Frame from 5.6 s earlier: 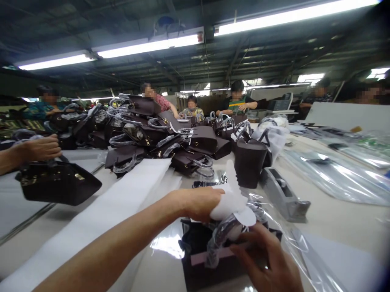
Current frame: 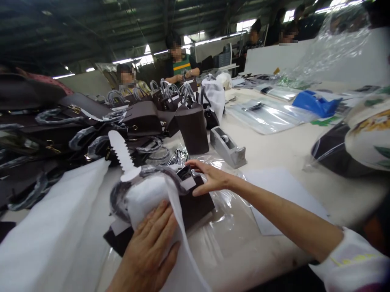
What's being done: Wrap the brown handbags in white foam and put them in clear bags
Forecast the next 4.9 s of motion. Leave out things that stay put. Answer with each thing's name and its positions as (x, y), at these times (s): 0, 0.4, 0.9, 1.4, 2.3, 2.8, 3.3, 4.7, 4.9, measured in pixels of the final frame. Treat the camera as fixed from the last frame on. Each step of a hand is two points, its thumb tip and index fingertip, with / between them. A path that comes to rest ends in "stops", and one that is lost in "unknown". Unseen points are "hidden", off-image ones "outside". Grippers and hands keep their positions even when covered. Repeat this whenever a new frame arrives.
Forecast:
dark brown handbag with wrapped handles: (163, 213) (164, 180) (166, 187) (169, 215) (170, 201) (168, 208) (170, 200) (171, 197) (171, 201)
white foam sheet: (155, 207) (152, 195) (149, 185) (147, 189) (154, 194) (159, 188) (171, 196) stops
right hand: (195, 196)/(185, 164) (176, 147)/(177, 157) (189, 202)/(189, 206) (199, 226)/(204, 229) (198, 216)/(191, 196) (194, 215)/(189, 197) (192, 206)/(192, 202) (204, 209)/(200, 210) (202, 215)/(200, 211)

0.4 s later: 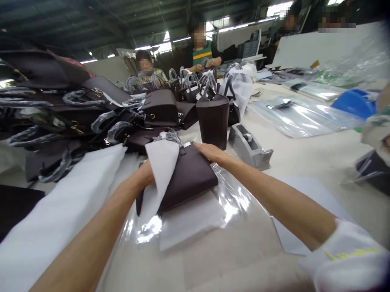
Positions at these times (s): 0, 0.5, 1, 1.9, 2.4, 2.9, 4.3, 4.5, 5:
dark brown handbag with wrapped handles: (180, 174) (182, 181) (187, 214) (188, 198) (188, 206) (189, 198) (189, 194) (188, 198) (186, 192)
white foam sheet: (170, 189) (165, 177) (166, 182) (171, 188) (178, 183) (191, 194) (188, 188) (188, 190) (186, 184)
right hand: (197, 141)/(195, 151) (208, 202)/(206, 206) (219, 231)/(224, 235) (217, 220)/(211, 197) (214, 218)/(209, 198) (213, 208)/(212, 203) (226, 213)/(222, 214) (222, 219)/(221, 215) (215, 202)/(216, 204)

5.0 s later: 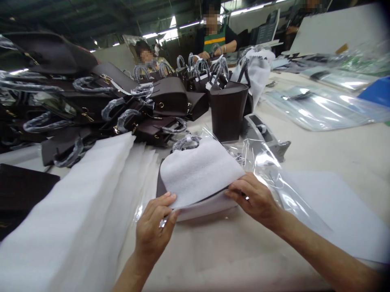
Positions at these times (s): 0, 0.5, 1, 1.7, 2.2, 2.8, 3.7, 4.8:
dark brown handbag with wrapped handles: (200, 180) (198, 179) (203, 180) (202, 179) (200, 179) (194, 181) (190, 180) (188, 185)
white foam sheet: (200, 172) (198, 174) (203, 174) (203, 176) (200, 176) (194, 178) (190, 177) (188, 182)
piece of clear tape: hidden hidden hidden hidden hidden hidden (285, 137) (284, 159)
left hand: (175, 212)/(173, 218) (198, 206)/(204, 190) (219, 201)/(232, 184) (221, 210)/(234, 199) (221, 211)/(234, 203) (216, 207)/(231, 204) (217, 208)/(232, 202) (209, 204)/(232, 203)
right hand: (230, 191)/(232, 193) (228, 190)/(223, 190) (231, 187)/(229, 187) (238, 189)/(233, 175) (238, 186)/(233, 175) (291, 128)/(290, 132) (289, 131)/(289, 135) (296, 148)/(294, 152)

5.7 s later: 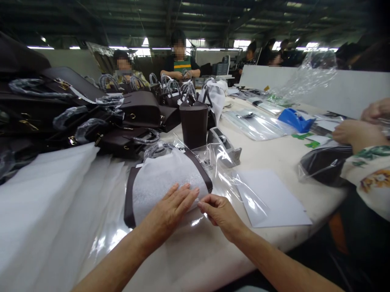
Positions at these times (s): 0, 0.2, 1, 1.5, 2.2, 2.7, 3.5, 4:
dark brown handbag with wrapped handles: (168, 188) (168, 188) (169, 187) (168, 187) (154, 197) (151, 202) (153, 199) (160, 191)
white foam sheet: (168, 185) (168, 185) (169, 184) (168, 184) (152, 194) (157, 195) (153, 196) (160, 189)
left hand: (185, 206)/(197, 193) (186, 207)/(196, 200) (186, 208)/(197, 201) (186, 207)/(196, 201) (155, 253)/(160, 246) (130, 242)/(133, 240) (130, 227)/(125, 235) (125, 226)/(127, 214)
right hand: (198, 204)/(203, 211) (198, 205)/(202, 211) (200, 209)/(202, 210) (199, 211)/(195, 213) (142, 227)/(139, 200) (157, 217)/(133, 210) (159, 230)/(128, 235) (157, 244)/(142, 229)

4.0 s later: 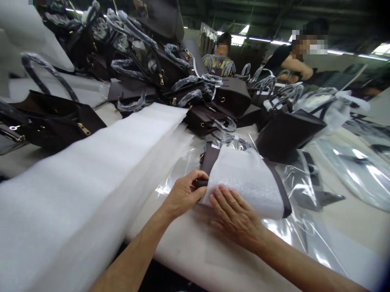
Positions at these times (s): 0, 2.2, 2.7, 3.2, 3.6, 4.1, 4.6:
dark brown handbag with wrapped handles: (244, 180) hidden hidden (236, 176) (247, 174) stops
white foam sheet: (245, 178) hidden hidden (237, 177) (249, 175) stops
piece of clear tape: hidden (331, 182) (341, 194) (352, 207) (235, 204) (221, 197) (222, 203)
right hand: (214, 219)/(210, 199) (346, 175)/(340, 176) (353, 196)/(348, 200) (361, 203)/(357, 211) (243, 206)/(238, 213) (225, 199)/(220, 206) (223, 205)/(222, 203)

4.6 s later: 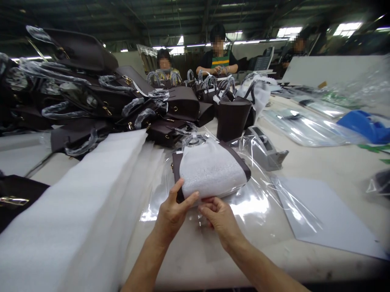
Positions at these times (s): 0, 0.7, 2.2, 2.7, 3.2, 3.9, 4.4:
dark brown handbag with wrapped handles: (210, 170) (210, 171) (225, 177) (227, 227) (219, 217) (217, 217) (225, 216)
white foam sheet: (210, 170) (212, 171) (220, 176) (215, 217) (215, 215) (213, 218) (216, 211)
right hand: (199, 205)/(200, 203) (199, 209)/(202, 214) (226, 129)/(230, 135) (233, 162)/(218, 165) (206, 182)/(191, 175) (196, 186)/(178, 159) (210, 176)/(202, 173)

